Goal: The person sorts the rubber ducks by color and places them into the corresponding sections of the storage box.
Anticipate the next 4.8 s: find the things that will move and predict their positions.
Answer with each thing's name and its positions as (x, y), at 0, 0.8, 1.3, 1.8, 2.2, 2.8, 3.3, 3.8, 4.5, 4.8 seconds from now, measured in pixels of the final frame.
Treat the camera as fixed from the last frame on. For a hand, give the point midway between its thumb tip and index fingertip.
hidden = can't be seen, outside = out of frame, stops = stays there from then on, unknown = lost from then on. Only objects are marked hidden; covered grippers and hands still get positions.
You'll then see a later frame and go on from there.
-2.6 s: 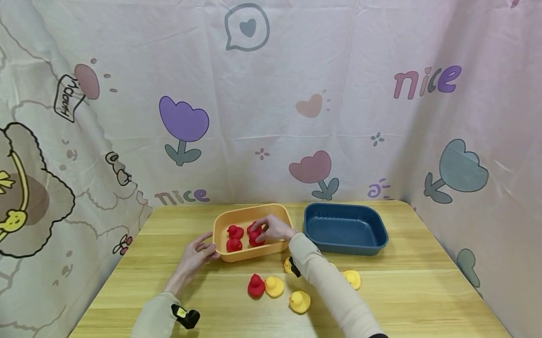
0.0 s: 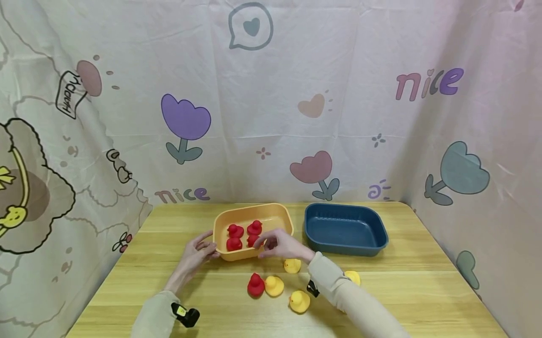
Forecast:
red rubber duck: (256, 285) (256, 285) (256, 285) (256, 286) (256, 286) (256, 286) (256, 283) (252, 271) (261, 244) (266, 237)
right hand: (250, 255) (247, 277) (247, 279) (247, 282) (247, 283) (247, 284) (247, 281) (245, 269) (255, 243) (261, 234)

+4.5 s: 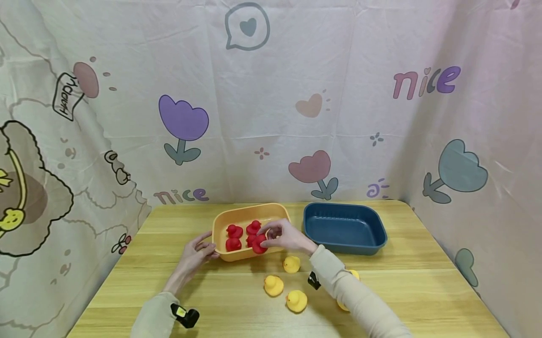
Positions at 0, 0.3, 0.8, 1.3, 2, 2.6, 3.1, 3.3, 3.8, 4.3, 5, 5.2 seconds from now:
red rubber duck: (260, 244) (265, 237) (267, 229) (267, 229) (267, 231) (244, 232) stops
orange plastic tray: (252, 231) (252, 231) (252, 231) (252, 231) (252, 231) (252, 231) (252, 231) (253, 230) (252, 230) (239, 231) (226, 232) (226, 231)
left hand: (206, 241) (206, 241) (206, 241) (206, 241) (207, 241) (206, 240) (207, 240) (207, 240) (207, 240) (192, 241) (186, 236) (229, 230)
right hand: (254, 243) (259, 234) (261, 228) (261, 227) (260, 230) (263, 229) (265, 228) (269, 228) (290, 233) (314, 236) (338, 236) (340, 236)

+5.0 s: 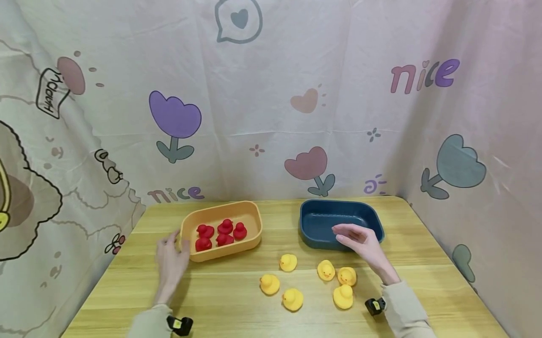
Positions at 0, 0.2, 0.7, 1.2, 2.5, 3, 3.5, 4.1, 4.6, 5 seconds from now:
dark blue plastic tray: (341, 225) (341, 225) (341, 225) (341, 225) (312, 224) stops
left hand: (180, 236) (223, 229) (288, 223) (294, 223) (269, 226) stops
right hand: (334, 235) (336, 235) (339, 238) (338, 240) (310, 253) (293, 260) (287, 265) (286, 270) stops

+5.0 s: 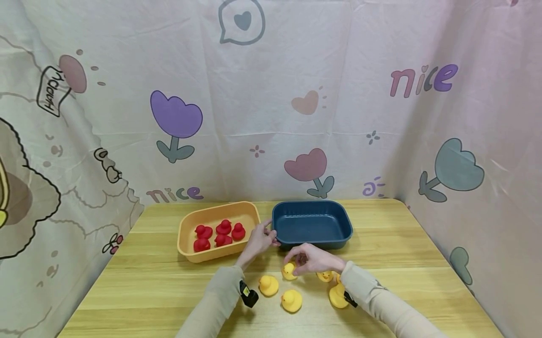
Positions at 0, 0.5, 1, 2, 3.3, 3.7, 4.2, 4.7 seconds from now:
yellow rubber duck: (290, 270) (290, 271) (290, 270) (293, 249) (293, 217) (292, 215) (290, 216) (289, 219)
right hand: (284, 272) (284, 272) (283, 270) (288, 248) (288, 215) (286, 214) (283, 215) (282, 218)

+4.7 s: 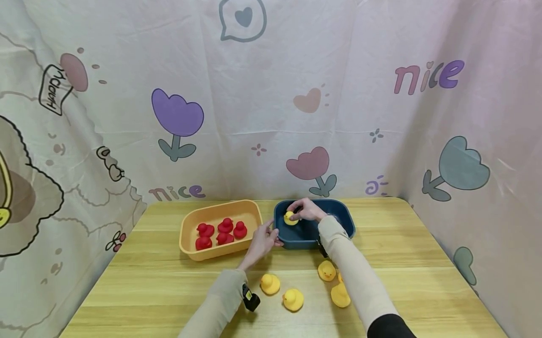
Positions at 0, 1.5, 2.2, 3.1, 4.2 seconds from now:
right hand: (284, 217) (308, 239) (323, 264) (324, 269) (325, 274)

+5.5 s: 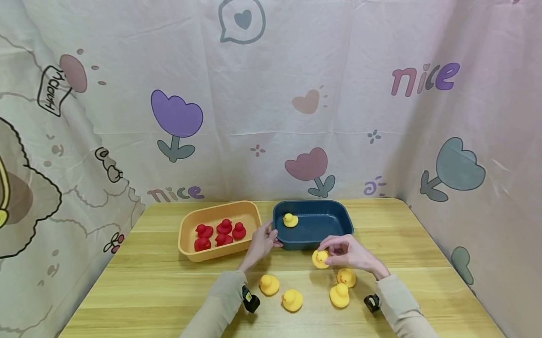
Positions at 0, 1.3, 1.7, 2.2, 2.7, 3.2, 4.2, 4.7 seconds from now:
yellow rubber duck: (321, 258) (308, 232) (303, 226) (297, 222) (295, 227) (295, 233) stops
right hand: (320, 260) (303, 232) (298, 226) (291, 221) (288, 227) (286, 233) stops

